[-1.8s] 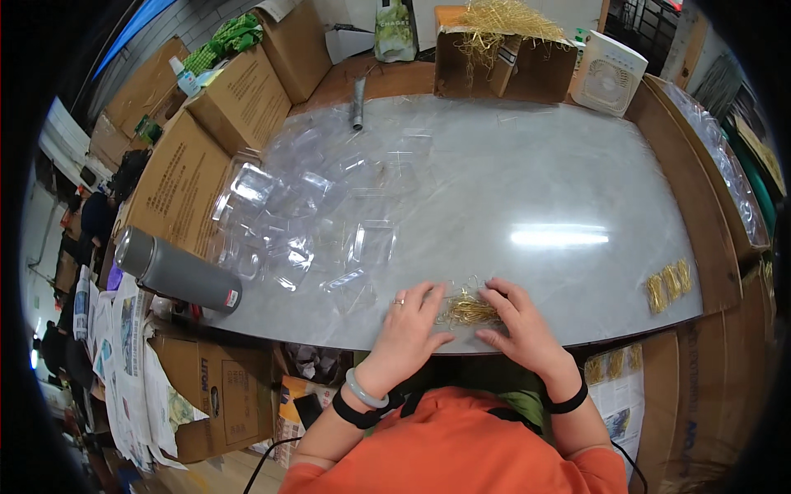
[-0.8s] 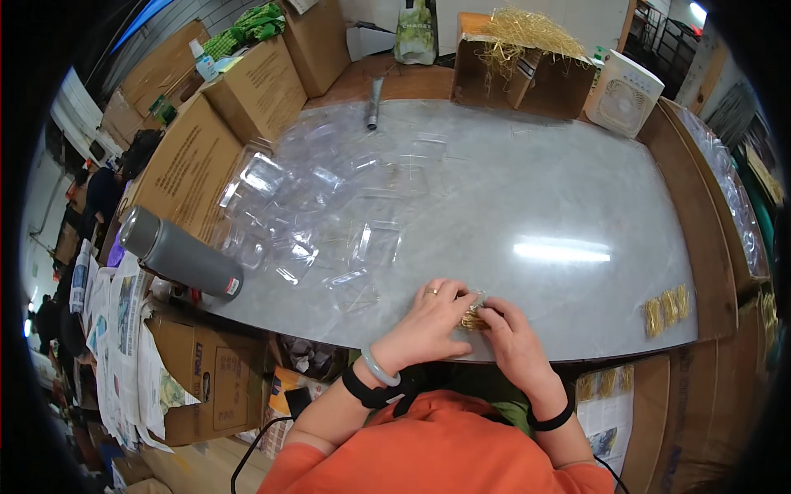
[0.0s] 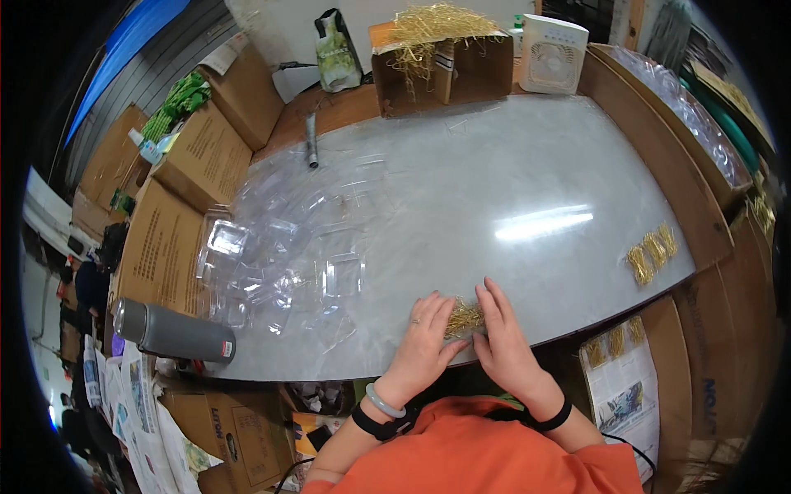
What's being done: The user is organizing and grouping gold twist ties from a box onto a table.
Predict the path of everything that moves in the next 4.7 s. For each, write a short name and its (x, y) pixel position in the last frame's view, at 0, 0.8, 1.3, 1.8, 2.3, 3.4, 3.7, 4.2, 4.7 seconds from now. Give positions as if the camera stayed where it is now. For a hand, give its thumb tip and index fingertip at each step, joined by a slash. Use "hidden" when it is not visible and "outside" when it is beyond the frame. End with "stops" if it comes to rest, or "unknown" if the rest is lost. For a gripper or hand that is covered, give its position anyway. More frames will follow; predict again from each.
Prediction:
small bundle of gold ties: (462, 319) (460, 313) (448, 324) (443, 322) (446, 326) (461, 329) (460, 326) (456, 324) (452, 322)
left hand: (464, 342)/(453, 299) (455, 341)/(445, 298) (444, 340)/(437, 291) (436, 344)/(422, 280) (436, 352)/(422, 298) (455, 340)/(454, 304) (452, 338)/(452, 296) (453, 335)/(451, 294) (320, 338)/(310, 340)
right hand: (480, 335)/(483, 289) (492, 328)/(492, 295) (459, 339)/(454, 306) (456, 340)/(452, 305) (452, 348)/(447, 307) (477, 334)/(466, 300) (473, 339)/(463, 305) (471, 333)/(461, 310) (475, 328)/(463, 312)

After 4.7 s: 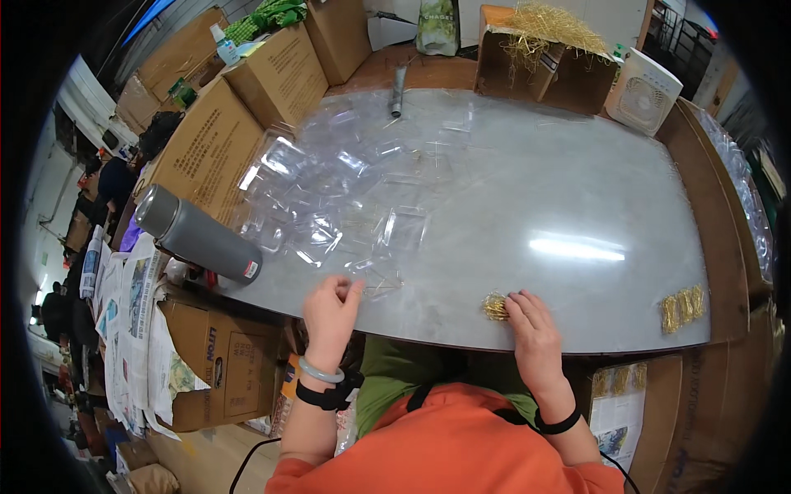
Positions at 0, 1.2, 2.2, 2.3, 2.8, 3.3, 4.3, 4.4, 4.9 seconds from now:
small bundle of gold ties: (497, 308) (476, 330) (501, 314) (501, 314) (505, 316) (501, 317) (499, 319) (500, 319) (490, 314)
clear plastic container: (374, 279) (480, 326) (505, 314) (505, 314) (509, 316) (506, 317) (503, 318) (504, 318) (493, 312)
left hand: (359, 284)/(346, 283) (465, 340)/(461, 337) (493, 337)/(492, 296) (494, 337)/(493, 296) (493, 338)/(497, 298) (493, 338)/(499, 297) (493, 340)/(497, 300) (493, 341)/(497, 300) (485, 335)/(489, 291)
right hand: (516, 320)/(512, 302) (495, 341)/(487, 321) (520, 320)/(524, 298) (524, 320)/(528, 298) (527, 317)/(531, 295) (525, 324)/(523, 301) (503, 340)/(522, 308) (505, 337)/(525, 306) (498, 337)/(508, 307)

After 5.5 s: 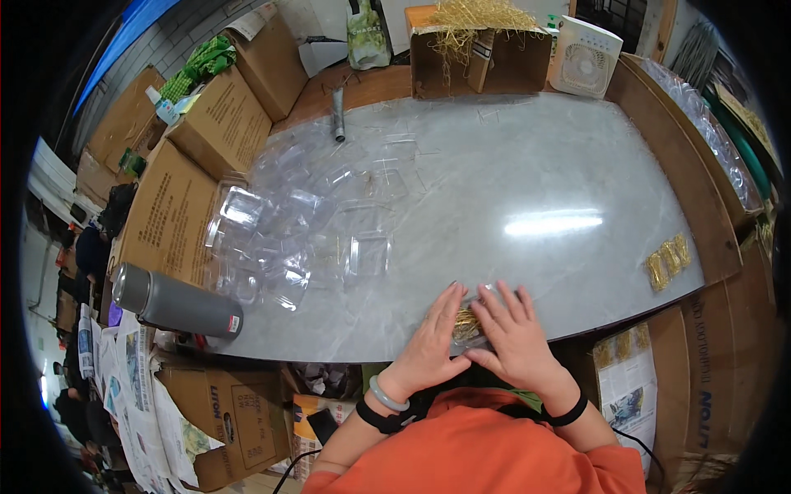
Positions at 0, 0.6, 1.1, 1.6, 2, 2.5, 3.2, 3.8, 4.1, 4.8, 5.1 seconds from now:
small bundle of gold ties: (466, 324) (466, 314) (474, 313) (467, 315) (477, 315) (473, 320) (464, 331) (464, 332) (466, 329) (419, 281) (415, 281)
clear plastic container: (466, 322) (466, 314) (474, 312) (467, 316) (477, 315) (474, 319) (463, 330) (464, 331) (466, 328) (419, 281) (415, 280)
left hand: (471, 347)/(459, 283) (473, 348)/(450, 286) (468, 344)/(453, 290) (467, 344)/(451, 291) (467, 345)/(459, 289) (484, 341)/(464, 305) (477, 350)/(447, 287) (473, 353)/(445, 285) (474, 352)/(450, 289) (434, 326)/(422, 290) (439, 327)/(424, 291)
right hand: (471, 349)/(477, 304) (480, 342)/(480, 303) (483, 337)/(485, 328) (478, 337)/(481, 293) (499, 300)/(490, 278) (498, 333)/(502, 322) (484, 335)/(474, 313) (471, 349)/(473, 308) (473, 354)/(477, 301) (559, 299)/(574, 250) (556, 193)/(552, 141)

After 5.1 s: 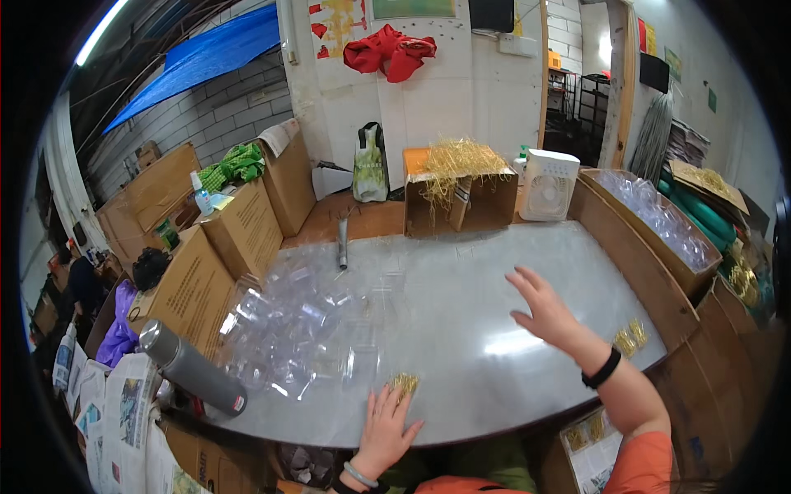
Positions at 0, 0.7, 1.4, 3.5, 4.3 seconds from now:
small bundle of gold ties: (403, 387) (443, 423) (440, 416) (440, 400) (440, 400)
clear plastic container: (403, 387) (443, 424) (440, 416) (440, 400) (440, 400)
large tangle of gold ties: (459, 162) (461, 165) (462, 225) (465, 273) (465, 273)
orange cardboard box: (460, 195) (460, 195) (460, 195) (489, 191) (488, 190)
left hand: (422, 424)/(409, 395) (422, 459)/(437, 435) (424, 445)/(436, 421) (431, 242)/(426, 224) (428, 236)/(426, 227)
right hand: (516, 314)/(511, 274) (476, 176)/(472, 157) (479, 254)/(483, 245) (457, 216)/(464, 218) (484, 223)/(491, 212)

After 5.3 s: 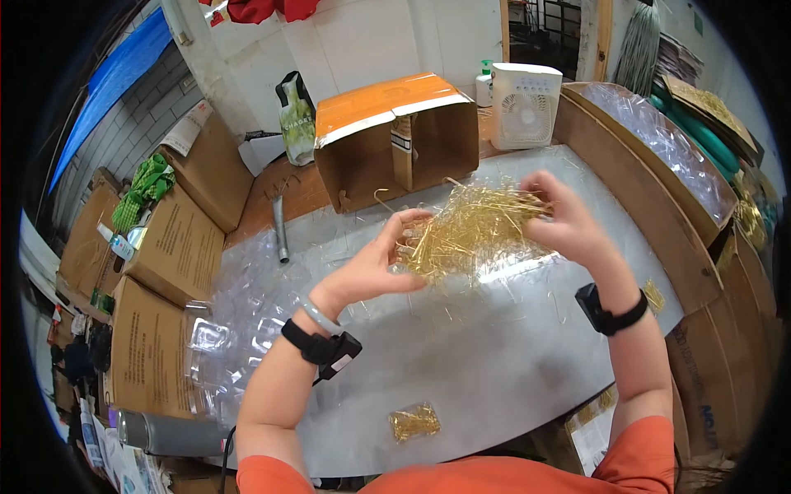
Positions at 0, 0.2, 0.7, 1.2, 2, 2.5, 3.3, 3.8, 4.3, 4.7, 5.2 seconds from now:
large tangle of gold ties: (475, 230) (462, 260) (447, 237) (429, 235) (405, 192) (398, 200) (404, 212) (397, 237) (380, 211) (401, 204) (398, 190)
left hand: (419, 270)/(429, 230) (419, 282)/(417, 255) (389, 256)/(397, 233) (359, 238)/(366, 221) (325, 203)/(324, 189) (313, 241)/(322, 228) (351, 234)/(343, 225) (349, 214)/(345, 217) (327, 251)/(315, 241) (379, 251)/(368, 224) (338, 227)/(334, 209)
right hand: (524, 233)/(517, 203) (515, 259)/(505, 234) (510, 242)/(498, 214) (493, 208)/(482, 186) (474, 153)/(464, 130) (458, 169)/(456, 145) (463, 185)/(461, 160) (470, 214)/(462, 162) (428, 180)/(412, 163) (420, 158)/(409, 137) (458, 172)/(451, 149)

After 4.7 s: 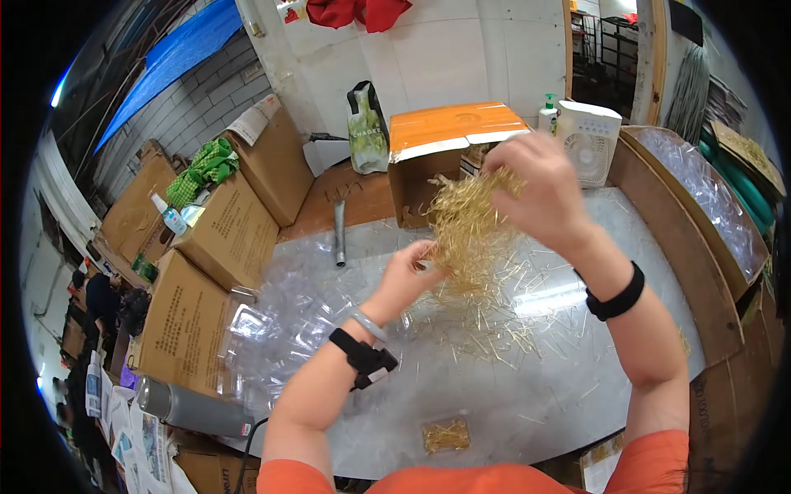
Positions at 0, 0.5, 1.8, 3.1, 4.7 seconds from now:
large tangle of gold ties: (470, 228) (468, 216) (593, 208) (602, 203) (601, 177)
left hand: (442, 269)/(434, 242) (413, 241)/(410, 223) (565, 190)/(565, 179) (588, 178)/(582, 181) (571, 204)/(555, 189)
right hand: (500, 191)/(494, 171) (527, 207)/(524, 186) (626, 206)/(624, 190) (635, 204)/(633, 194) (635, 157)/(630, 150)

